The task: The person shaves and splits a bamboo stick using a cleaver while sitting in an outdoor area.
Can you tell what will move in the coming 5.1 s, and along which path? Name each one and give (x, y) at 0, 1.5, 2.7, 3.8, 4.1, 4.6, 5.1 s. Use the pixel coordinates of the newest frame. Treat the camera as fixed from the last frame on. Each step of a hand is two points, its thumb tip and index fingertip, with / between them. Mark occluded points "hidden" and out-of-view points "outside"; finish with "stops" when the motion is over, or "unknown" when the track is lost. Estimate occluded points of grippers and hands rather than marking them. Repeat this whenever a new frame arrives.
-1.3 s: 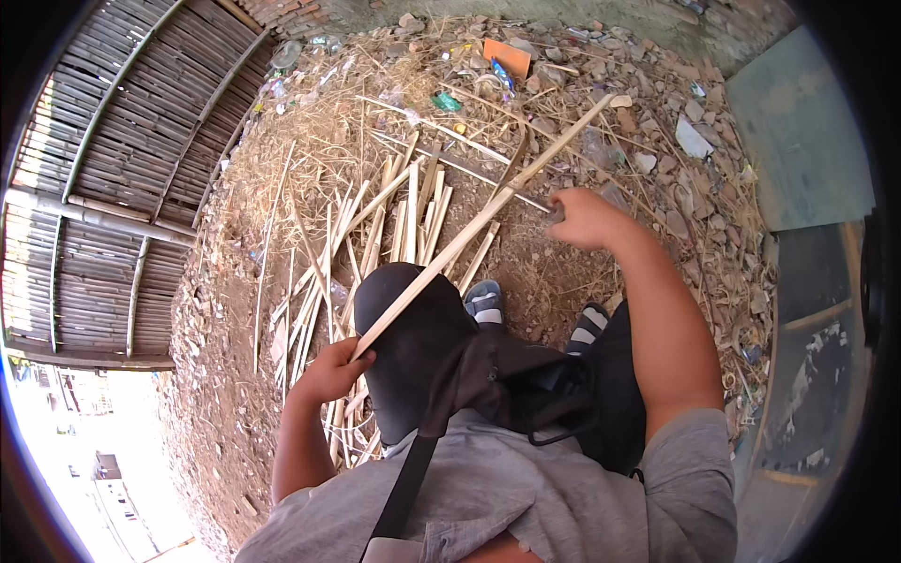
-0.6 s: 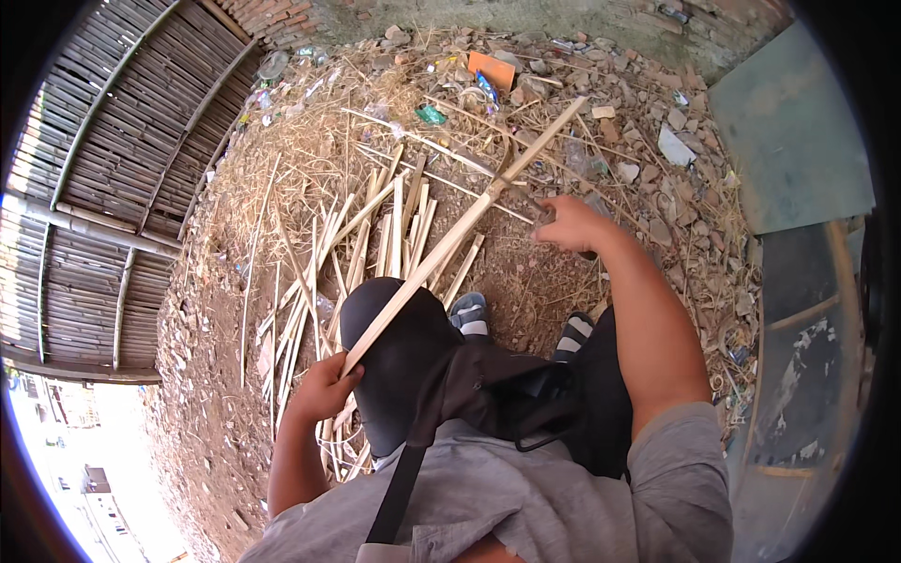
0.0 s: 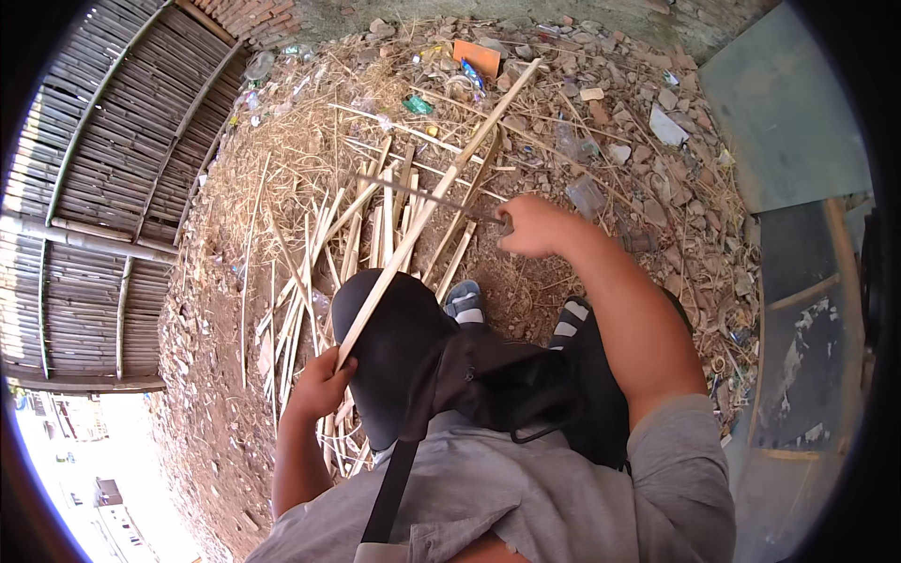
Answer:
long split bamboo strip: (431, 205) (433, 220) (439, 230) (444, 230) (445, 222) stops
long-bladed cleaver: (443, 203) (448, 193) (432, 230) (488, 167) (508, 161) (521, 132) (508, 161)
right hand: (502, 248)/(499, 231) (497, 244)/(495, 234) (501, 256)/(493, 233) (519, 221)/(523, 209) (525, 218)/(533, 196) (524, 207)/(538, 207) (524, 221)/(530, 199)

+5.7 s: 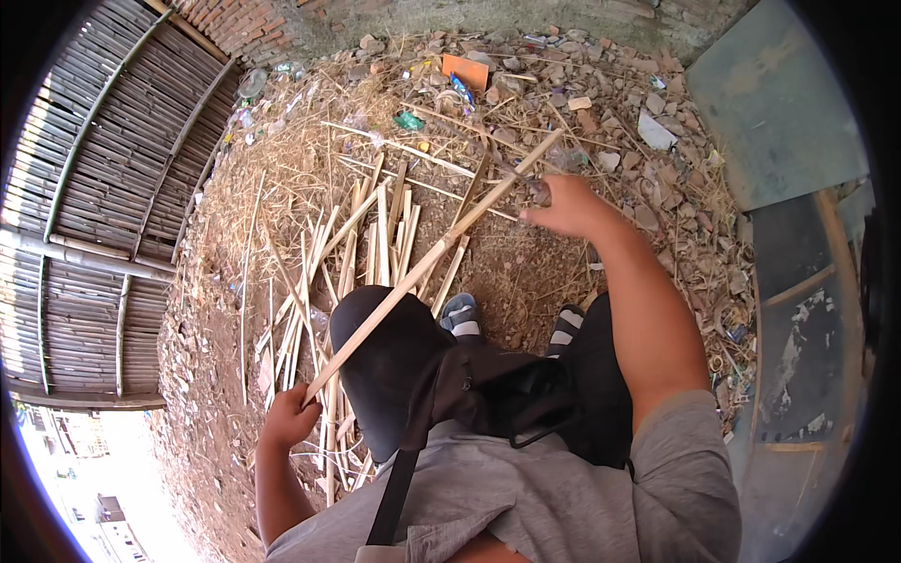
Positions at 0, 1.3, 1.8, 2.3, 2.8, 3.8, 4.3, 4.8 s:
long split bamboo strip: (434, 255) (431, 248) (424, 258) (449, 259) (452, 250) (440, 225) (428, 230) (437, 233)
long-bladed cleaver: (510, 166) (508, 148) (568, 120) (474, 208) (506, 181) (451, 193) (428, 231) (478, 185)
left hand: (321, 404)/(308, 408) (323, 400)/(314, 409) (318, 389)/(307, 396) (352, 390)/(340, 401) (357, 388)/(343, 397) (343, 381)/(338, 399) (358, 393)/(345, 406) (356, 392)/(346, 395)
right hand: (525, 222)/(541, 202) (551, 194)/(558, 164) (564, 179)/(576, 160) (513, 234)/(520, 216) (542, 216)/(539, 190) (524, 223)/(518, 197) (513, 246)/(502, 221) (520, 234)/(514, 214)

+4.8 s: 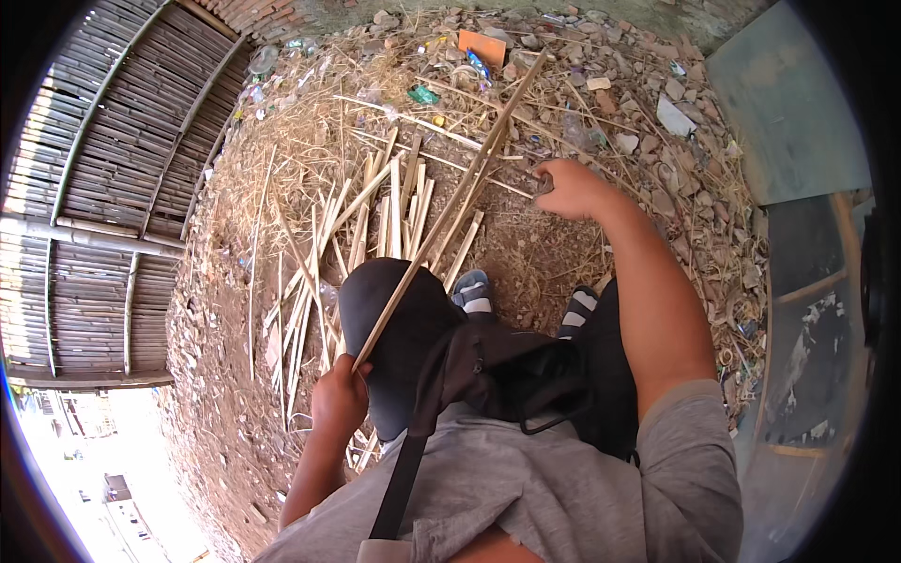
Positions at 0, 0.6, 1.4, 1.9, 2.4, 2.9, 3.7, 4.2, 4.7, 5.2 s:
long-bladed cleaver: (493, 159) (445, 203) (479, 167) (446, 196) (439, 215) (439, 218) (436, 210) (429, 218) (435, 221) (442, 208)
right hand: (535, 210)/(530, 190) (515, 231)/(515, 200) (520, 211)/(520, 188) (522, 223)/(521, 205) (513, 235)/(515, 214) (512, 231)/(509, 210) (517, 227)/(510, 210) (516, 225)/(509, 211) (522, 221)/(511, 205) (524, 214)/(516, 201)

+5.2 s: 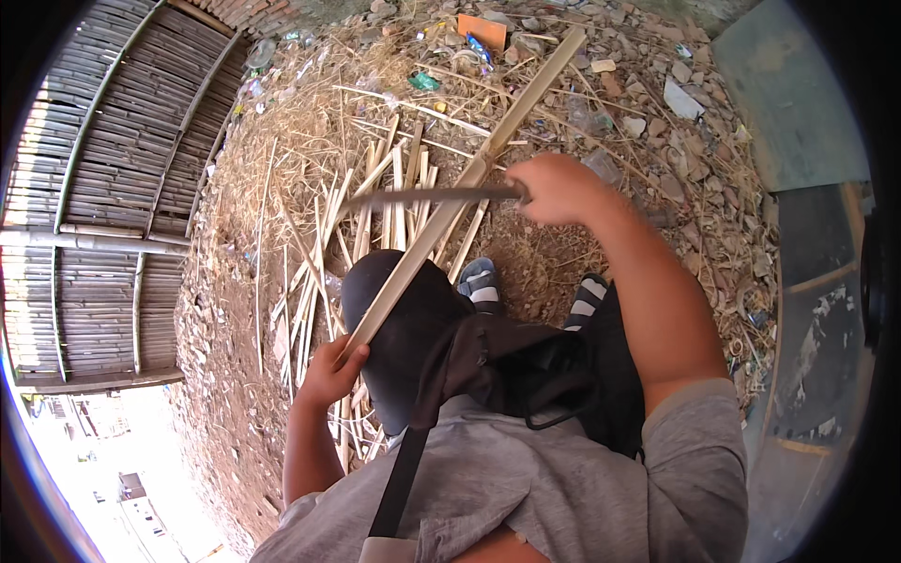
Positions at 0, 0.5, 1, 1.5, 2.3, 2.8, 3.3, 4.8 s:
long split bamboo strip: (462, 193) (465, 192) (456, 188) (448, 182) (453, 180) (424, 184) (446, 204) (452, 185)
long-bladed cleaver: (450, 194) (446, 203) (467, 151) (473, 152) (432, 222) (462, 154) (468, 168) (497, 135)
left hand: (364, 347)/(364, 348) (366, 347)/(368, 347) (368, 345)/(369, 350) (364, 337)/(363, 354) (359, 338)/(354, 358) (371, 354)/(357, 349) (366, 365)/(361, 356) (354, 367)/(356, 357)
right hand: (535, 201)/(528, 187) (529, 212)/(525, 196) (538, 192)/(542, 179) (538, 199)/(537, 186) (514, 212)/(509, 195) (524, 198)/(531, 177) (507, 208)/(512, 189) (533, 193)/(533, 173)

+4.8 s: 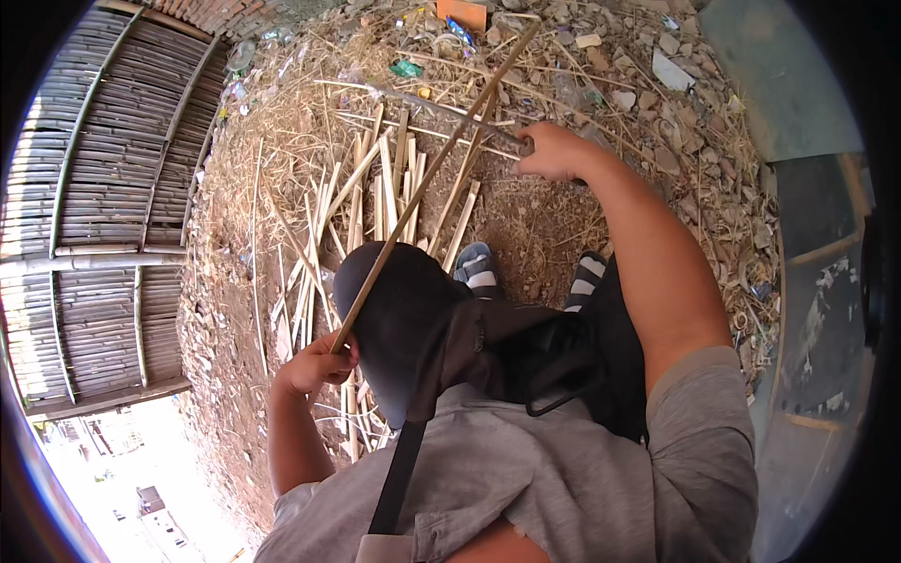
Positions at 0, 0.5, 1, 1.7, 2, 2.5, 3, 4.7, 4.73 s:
long split bamboo strip: (431, 175) (438, 197) (439, 189) (427, 192) (424, 194) (427, 195) (432, 198) (428, 180) (426, 179)
long-bladed cleaver: (472, 120) (494, 113) (482, 128) (428, 188) (408, 203) (422, 193) (455, 146) (458, 140) (463, 129)
right hand: (513, 174)/(513, 154) (539, 156)/(537, 141) (522, 167)/(527, 142) (495, 208)/(489, 192) (486, 210)/(480, 189) (488, 214)/(484, 190) (500, 189)/(498, 167) (536, 165)/(543, 150) (537, 165)/(545, 150)

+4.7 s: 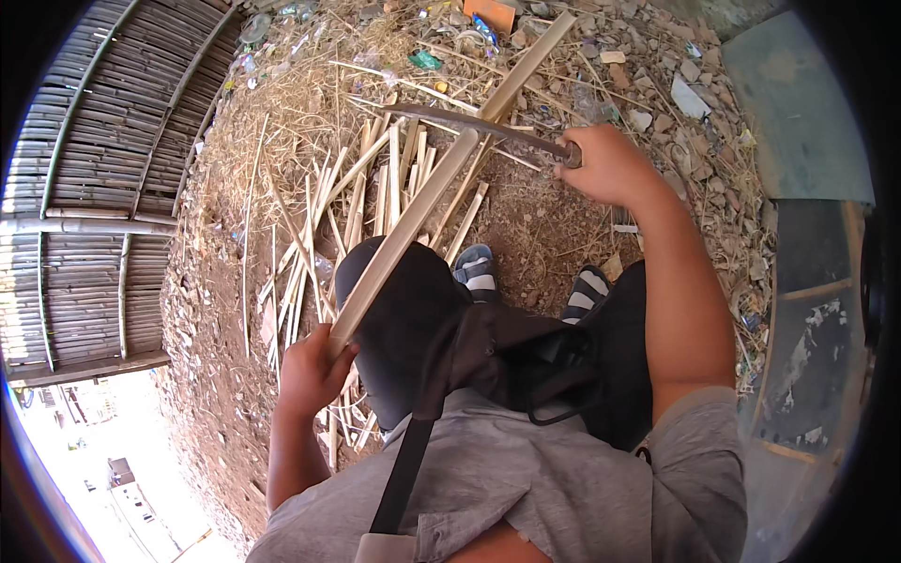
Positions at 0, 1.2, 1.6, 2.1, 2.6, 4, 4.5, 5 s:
long split bamboo strip: (445, 173) (465, 174) (463, 171) (469, 158) (478, 176) (466, 173) (461, 170) (458, 177)
long-bladed cleaver: (493, 128) (546, 95) (542, 105) (521, 77) (555, 39) (461, 156) (484, 118) (489, 123)
left hand: (353, 349)/(333, 346) (346, 337)/(336, 328) (346, 335)/(337, 330) (346, 337)/(339, 332) (345, 337)/(339, 325) (349, 358)/(347, 368) (357, 350)/(353, 365) (354, 352)/(349, 358)
right hand: (564, 176)/(572, 162) (579, 147)/(590, 128) (580, 146)/(588, 127) (558, 143)/(568, 123) (543, 116)/(546, 118) (533, 193)/(553, 174) (538, 175)/(542, 163) (546, 171)/(544, 154)

